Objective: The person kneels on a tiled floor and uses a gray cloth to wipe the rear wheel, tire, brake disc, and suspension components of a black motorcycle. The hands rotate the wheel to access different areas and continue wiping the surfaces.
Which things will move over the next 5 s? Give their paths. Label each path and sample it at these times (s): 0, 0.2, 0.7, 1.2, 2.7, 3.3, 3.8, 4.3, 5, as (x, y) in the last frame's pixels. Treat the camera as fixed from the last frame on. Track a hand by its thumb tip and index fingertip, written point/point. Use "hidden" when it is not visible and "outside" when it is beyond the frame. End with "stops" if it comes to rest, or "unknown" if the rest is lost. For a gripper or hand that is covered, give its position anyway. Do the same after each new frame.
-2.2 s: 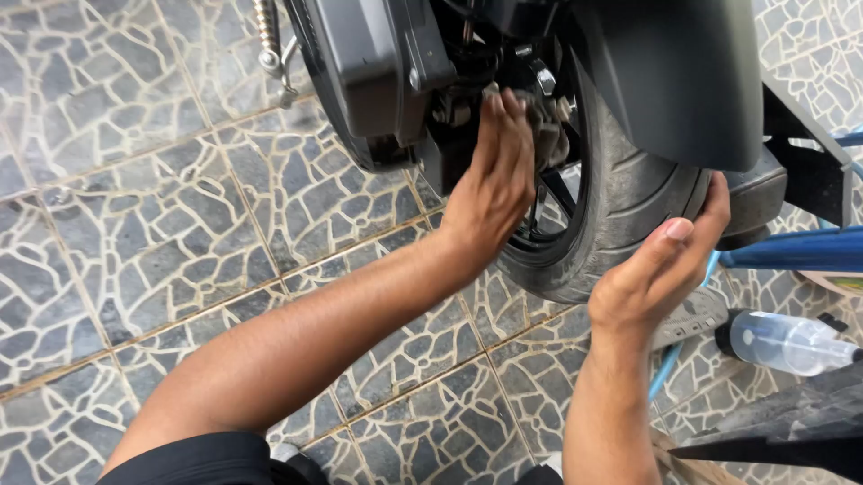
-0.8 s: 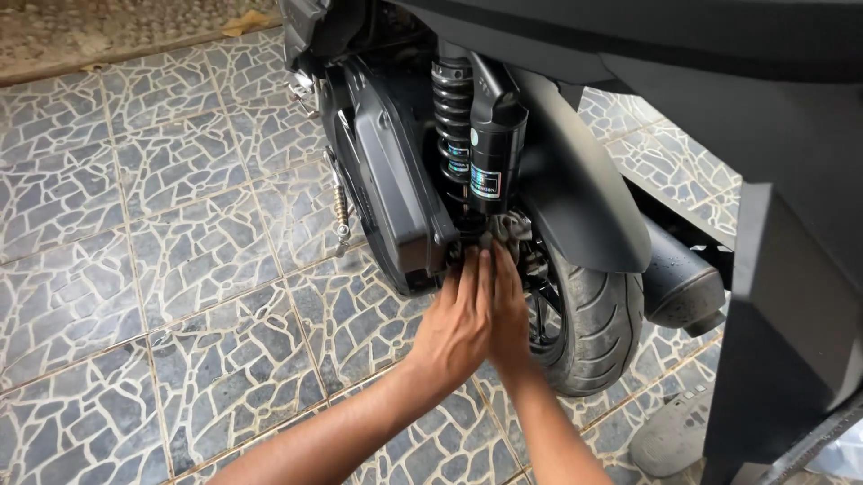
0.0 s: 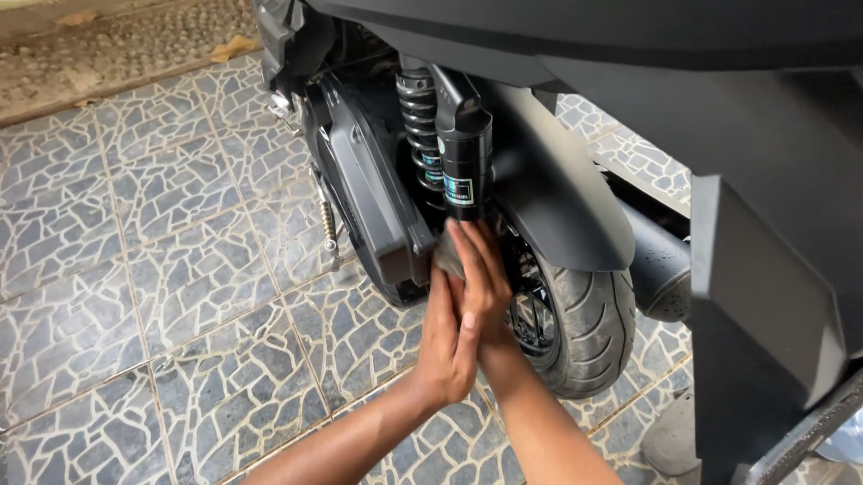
gray cloth: (449, 252) (464, 236) (453, 233) (444, 246) (473, 229) (472, 234) (473, 256) (500, 275) (491, 288)
left hand: (471, 313)/(455, 265) (473, 301)/(439, 250) (463, 297)/(446, 249) (463, 316)/(452, 256) (481, 290)/(473, 229) (458, 313)/(467, 238) (451, 311)/(461, 228) (495, 332)/(502, 284) (498, 355)/(505, 303)
right hand: (444, 257)/(453, 227) (465, 249)/(475, 219) (456, 249)/(457, 222) (436, 240)/(434, 219) (457, 243)/(471, 227) (466, 248)/(468, 255) (482, 273)/(489, 231) (486, 305)/(490, 272) (483, 337)/(489, 296)

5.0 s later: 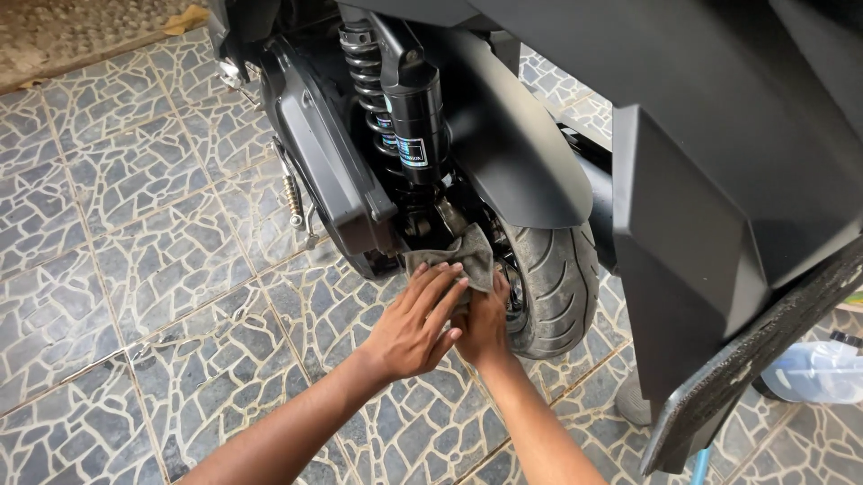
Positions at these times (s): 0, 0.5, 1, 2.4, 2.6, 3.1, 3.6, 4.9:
gray cloth: (458, 261) (451, 222) (437, 206) (434, 215) (431, 220) (423, 239) (399, 242) (398, 252)
left hand: (462, 328)/(467, 276) (452, 318)/(448, 259) (443, 300)/(444, 242) (447, 255)/(418, 229) (434, 262)/(422, 232) (429, 326)/(405, 267) (408, 329)/(379, 280) (405, 325)/(396, 271)
right hand: (456, 311)/(460, 270) (452, 236)/(458, 205) (445, 210)/(440, 206) (412, 266)/(410, 225) (416, 263)/(408, 223) (404, 280)/(426, 246) (374, 290)/(377, 256) (407, 287)/(387, 247)

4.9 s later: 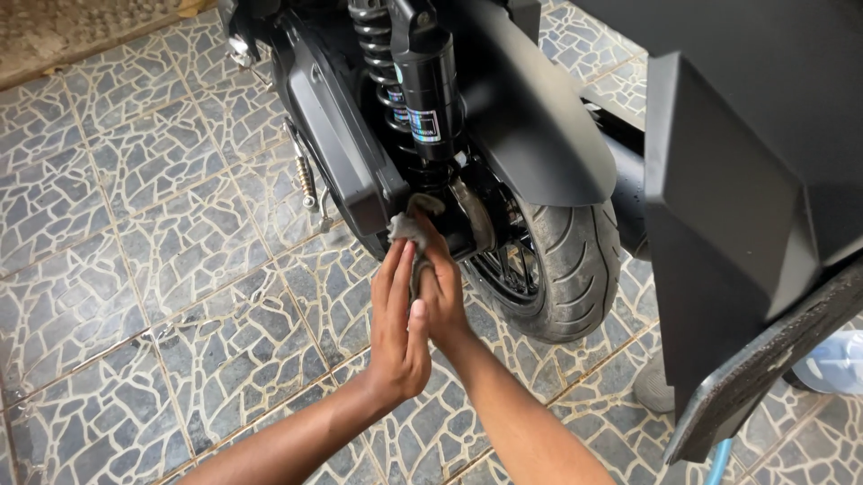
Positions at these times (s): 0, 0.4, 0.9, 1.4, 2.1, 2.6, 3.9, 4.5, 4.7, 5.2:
gray cloth: (413, 232) (360, 185) (401, 240) (395, 243) (431, 241) (462, 217) (437, 123) (418, 90) (430, 99) (442, 97)
left hand: (419, 302)/(410, 248) (414, 299)/(384, 233) (445, 329)/(423, 267) (440, 320)/(416, 266) (468, 340)/(449, 276) (438, 309)/(427, 247) (411, 238)/(427, 170) (392, 192)/(411, 137) (415, 192)/(424, 139) (462, 165)/(433, 101)
right hand: (422, 268)/(402, 226) (398, 232)/(365, 158) (433, 266)/(415, 214) (427, 252)/(409, 204) (456, 254)/(450, 200) (454, 238)/(495, 190) (430, 161)/(484, 72) (433, 90)/(433, 6) (434, 129)/(417, 69) (462, 156)/(496, 64)

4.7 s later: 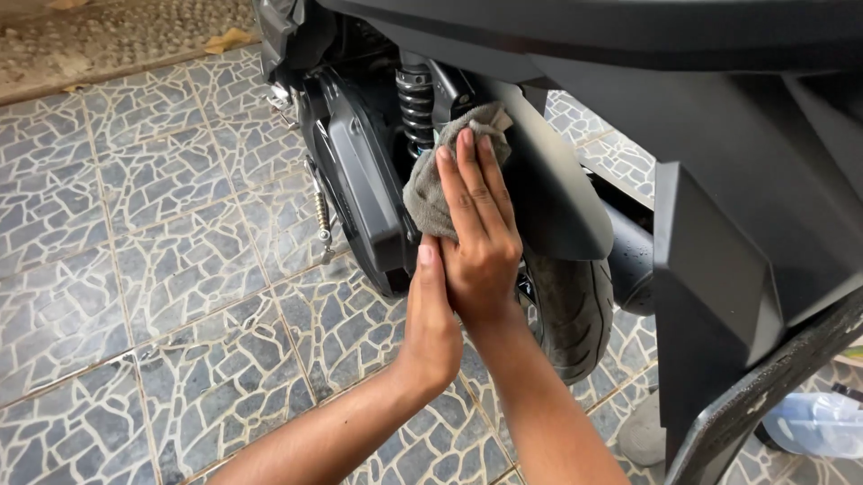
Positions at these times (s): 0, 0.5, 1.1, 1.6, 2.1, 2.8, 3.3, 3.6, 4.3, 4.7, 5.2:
gray cloth: (445, 172) (457, 175) (443, 105) (488, 135) (474, 132) (437, 113) (442, 109) (446, 105) (488, 181) (467, 255) (448, 254)
left hand: (429, 249)/(437, 202) (472, 233)/(449, 176) (465, 117)/(460, 144) (499, 158)/(512, 161) (479, 150)/(494, 144) (444, 137)/(463, 131) (446, 134)/(437, 146) (458, 126)/(454, 140) (501, 221)/(504, 216) (471, 293)/(476, 280) (460, 268)/(471, 291)
right hand: (447, 195)/(437, 149) (471, 222)/(503, 152) (456, 171)/(480, 101) (499, 179)/(527, 131) (491, 169)/(502, 133) (487, 155)/(495, 118) (454, 133)/(467, 95) (463, 129)/(474, 94) (486, 219)/(509, 183) (471, 304)/(473, 259) (449, 289)/(462, 245)

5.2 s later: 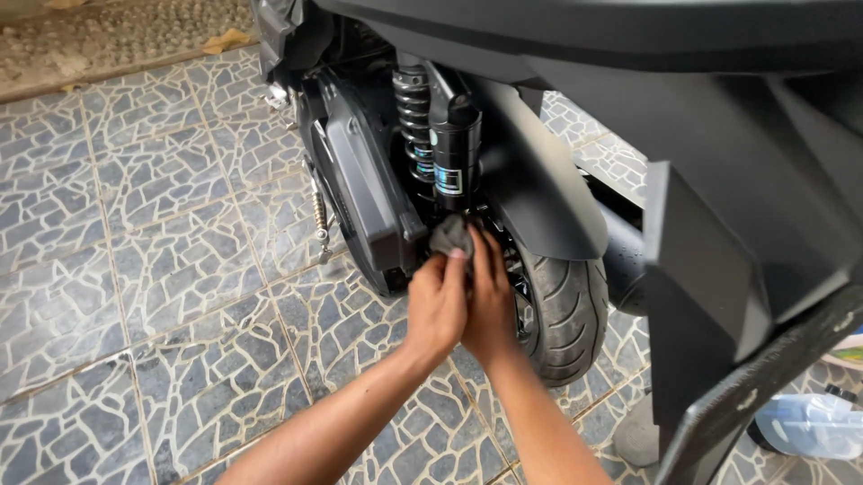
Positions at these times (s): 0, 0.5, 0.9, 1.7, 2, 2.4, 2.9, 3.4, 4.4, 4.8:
gray cloth: (452, 237) (481, 221) (484, 202) (500, 218) (501, 207) (508, 256) (478, 259) (441, 231) (483, 216) (466, 215)
left hand: (464, 251)/(473, 275) (482, 251)/(483, 206) (490, 224)/(486, 183) (512, 237)/(493, 185) (503, 251)/(495, 196) (527, 299)/(508, 249) (469, 301)/(481, 250) (441, 297)/(434, 255) (467, 292)/(472, 259) (474, 274)/(479, 236)
right hand: (451, 273)/(466, 228) (470, 287)/(499, 232) (463, 304)/(473, 256) (456, 303)/(461, 275) (462, 310)/(468, 282) (463, 315)/(473, 288) (459, 296)/(491, 256) (446, 232)/(440, 200) (472, 265)/(476, 232) (480, 226)/(480, 197)

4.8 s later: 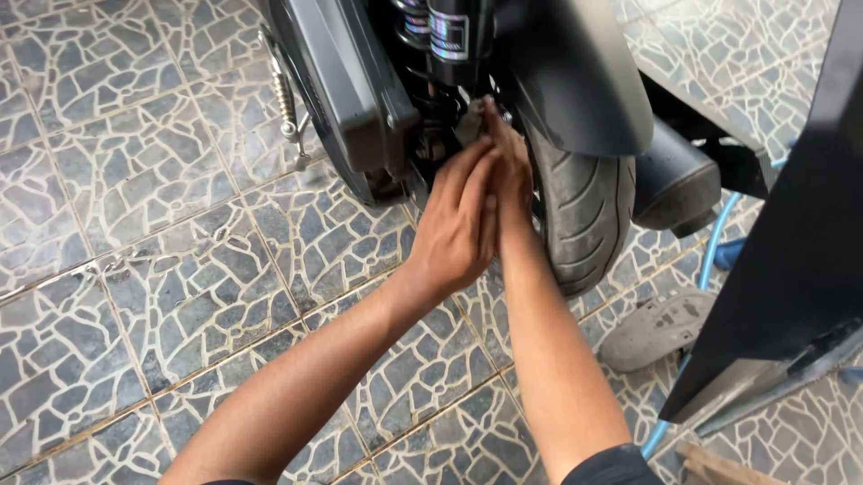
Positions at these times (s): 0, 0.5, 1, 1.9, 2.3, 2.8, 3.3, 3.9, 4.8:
gray cloth: (472, 124) (518, 186) (517, 192) (511, 212) (512, 244) (495, 179) (516, 195) (505, 201) (532, 135)
motorcycle rear wheel: (561, 199) (561, 199) (561, 199) (522, 194) (497, 200) (504, 202) (513, 196) (510, 171) (544, 140)
left hand: (490, 194)/(499, 144) (531, 216)/(509, 180) (519, 194)/(522, 199) (529, 237)/(508, 192) (510, 283)/(504, 221) (511, 208)/(495, 151) (519, 240)/(518, 187) (521, 231)/(516, 185) (543, 154)/(532, 118)
right hand: (489, 139)/(491, 101) (492, 242)/(518, 190) (552, 267)/(530, 235) (556, 204)/(613, 174) (559, 211)/(591, 178) (513, 222)/(559, 176) (526, 235)/(528, 198) (528, 216)/(540, 182) (555, 166)/(555, 129)

